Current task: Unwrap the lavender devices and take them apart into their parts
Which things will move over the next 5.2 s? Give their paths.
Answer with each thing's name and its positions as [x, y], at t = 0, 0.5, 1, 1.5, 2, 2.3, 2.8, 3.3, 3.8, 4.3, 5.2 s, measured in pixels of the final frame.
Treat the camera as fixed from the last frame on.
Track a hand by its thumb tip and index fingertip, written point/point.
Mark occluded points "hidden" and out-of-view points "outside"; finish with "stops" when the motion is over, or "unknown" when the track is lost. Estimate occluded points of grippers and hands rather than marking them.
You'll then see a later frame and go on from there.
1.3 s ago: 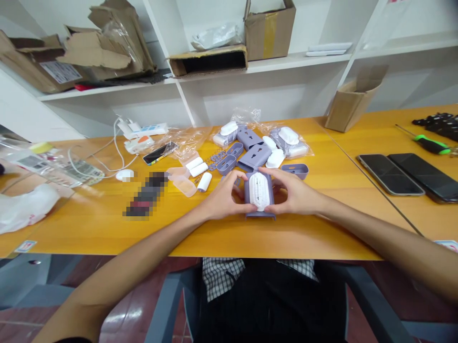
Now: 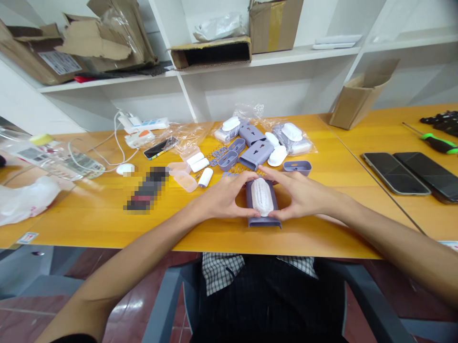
lavender plastic housing: [263, 205] [267, 206] [266, 204] [265, 204] [262, 200] [254, 181] [252, 184] [265, 184] [264, 190] [261, 198] [262, 206]
white oval brush: [262, 196] [265, 195] [265, 195] [265, 195] [264, 190] [255, 182] [243, 169] [252, 171] [264, 174] [268, 181] [270, 189]
left hand: [262, 217]/[260, 181] [267, 215]/[254, 188] [266, 218]/[265, 177] [267, 216]/[264, 180] [265, 229]/[271, 180] [254, 187]/[257, 171] [253, 182]/[255, 174] [246, 205]/[260, 172] [257, 213]/[262, 175] [254, 216]/[263, 181] [253, 222]/[267, 182]
right hand: [270, 213]/[256, 166] [272, 213]/[257, 179] [273, 215]/[256, 173] [271, 216]/[255, 180] [266, 206]/[263, 170] [286, 192]/[278, 166] [274, 192]/[272, 169] [281, 193]/[279, 172] [278, 204]/[277, 179] [281, 185]/[269, 178] [281, 197]/[276, 195]

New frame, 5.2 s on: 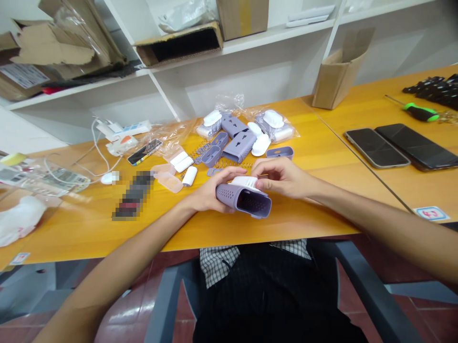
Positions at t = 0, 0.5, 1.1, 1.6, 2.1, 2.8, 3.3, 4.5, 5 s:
left hand: [235, 216]/[246, 174] [227, 195]/[245, 172] [246, 214]/[247, 169] [246, 210]/[246, 165] [247, 212]/[246, 170] [250, 212]/[242, 177] [250, 216]/[246, 178] [252, 214]/[246, 178] [254, 213]/[244, 177]
right hand: [254, 189]/[252, 187] [257, 182]/[258, 184] [255, 193]/[256, 188] [248, 195]/[249, 183] [247, 190]/[259, 187] [255, 192]/[268, 193] [242, 195]/[248, 183] [240, 191]/[251, 191] [243, 190]/[255, 190]

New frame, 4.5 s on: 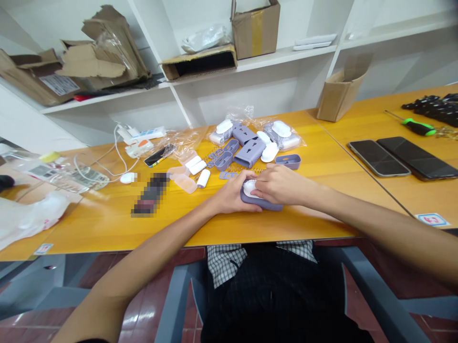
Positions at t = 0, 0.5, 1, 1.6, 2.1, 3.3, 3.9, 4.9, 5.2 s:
left hand: [264, 213]/[258, 180] [265, 213]/[255, 179] [266, 212]/[258, 181] [257, 215]/[256, 169] [243, 206]/[253, 172] [245, 166]/[248, 176] [242, 165]/[245, 172] [251, 173]/[251, 175] [251, 174]/[252, 175]
right hand: [253, 191]/[262, 192] [255, 190]/[266, 192] [258, 193]/[270, 196] [257, 201]/[240, 185] [252, 213]/[235, 192] [255, 185]/[244, 181] [251, 186]/[246, 181] [259, 170]/[253, 173] [257, 172]/[254, 175]

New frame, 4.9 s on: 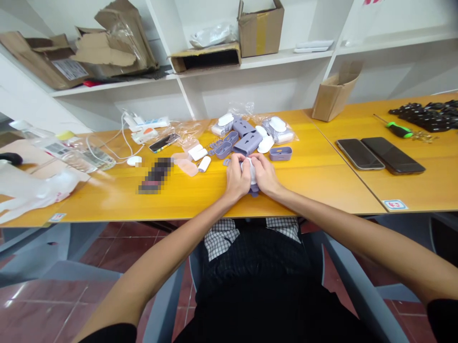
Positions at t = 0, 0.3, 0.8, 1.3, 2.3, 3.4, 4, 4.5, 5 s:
lavender plastic housing: [251, 180] [253, 182] [252, 182] [256, 178] [249, 206] [271, 260] [262, 258] [257, 245] [253, 245]
white oval brush: [251, 171] [252, 175] [252, 172] [253, 172] [247, 199] [268, 256] [261, 255] [257, 239] [254, 240]
left hand: [245, 160]/[245, 162] [245, 161]/[247, 162] [245, 161]/[247, 163] [244, 160]/[246, 158] [252, 228]/[259, 183] [272, 278]/[265, 248] [245, 212]/[254, 205] [243, 216]/[254, 207] [241, 219]/[253, 209]
right hand: [252, 157]/[248, 161] [251, 158]/[248, 162] [252, 157]/[250, 164] [260, 156]/[252, 161] [254, 226]/[251, 179] [270, 226]/[252, 235] [263, 224]/[244, 233] [258, 226]/[244, 230] [255, 219]/[244, 223]

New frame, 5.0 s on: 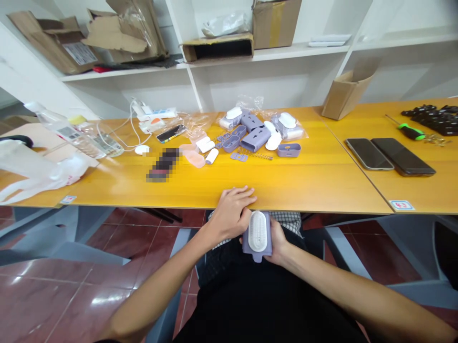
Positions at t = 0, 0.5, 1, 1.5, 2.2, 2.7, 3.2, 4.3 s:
lavender plastic housing: [257, 235] [255, 230] [266, 228] [268, 154] [273, 153] [273, 154] [274, 154] [265, 171]
white oval brush: [258, 231] [256, 224] [264, 230] [265, 155] [264, 154] [263, 154] [264, 154] [259, 164]
left hand: [247, 209]/[259, 201] [246, 211]/[261, 201] [249, 197]/[261, 184] [267, 174]/[264, 138] [282, 172]/[275, 141] [270, 174]/[277, 141] [270, 166]/[275, 139] [241, 174]/[246, 163]
right hand: [259, 211]/[249, 214] [259, 212]/[248, 208] [272, 191]/[250, 192] [280, 132]/[261, 135] [276, 137]/[263, 140] [278, 134]/[265, 138] [280, 131]/[266, 139] [274, 181]/[271, 163]

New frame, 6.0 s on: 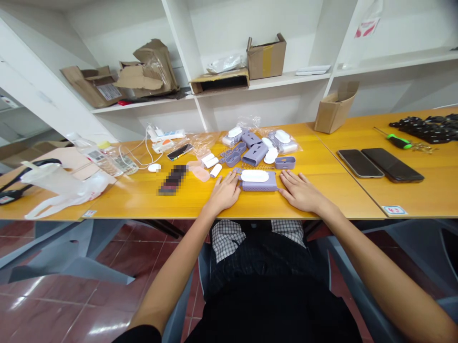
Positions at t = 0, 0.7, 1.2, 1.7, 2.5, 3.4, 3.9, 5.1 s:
lavender plastic housing: [258, 182] [258, 182] [258, 182] [267, 185] [265, 184] [272, 182] [273, 169] [264, 167]
white oval brush: [254, 175] [254, 175] [262, 176] [263, 179] [246, 172] [244, 183] [237, 170] [239, 165]
left hand: [238, 188]/[242, 176] [237, 186]/[243, 175] [258, 183]/[259, 169] [256, 185]/[256, 180] [241, 173]/[242, 176] [243, 187]/[240, 189] [239, 177]/[237, 175] [242, 186]/[237, 174]
right hand: [278, 190]/[276, 174] [281, 189]/[277, 173] [278, 190]/[277, 186] [279, 190]/[274, 190] [279, 190]/[275, 189] [282, 194]/[292, 198] [273, 185]/[284, 187] [270, 186]/[277, 168]

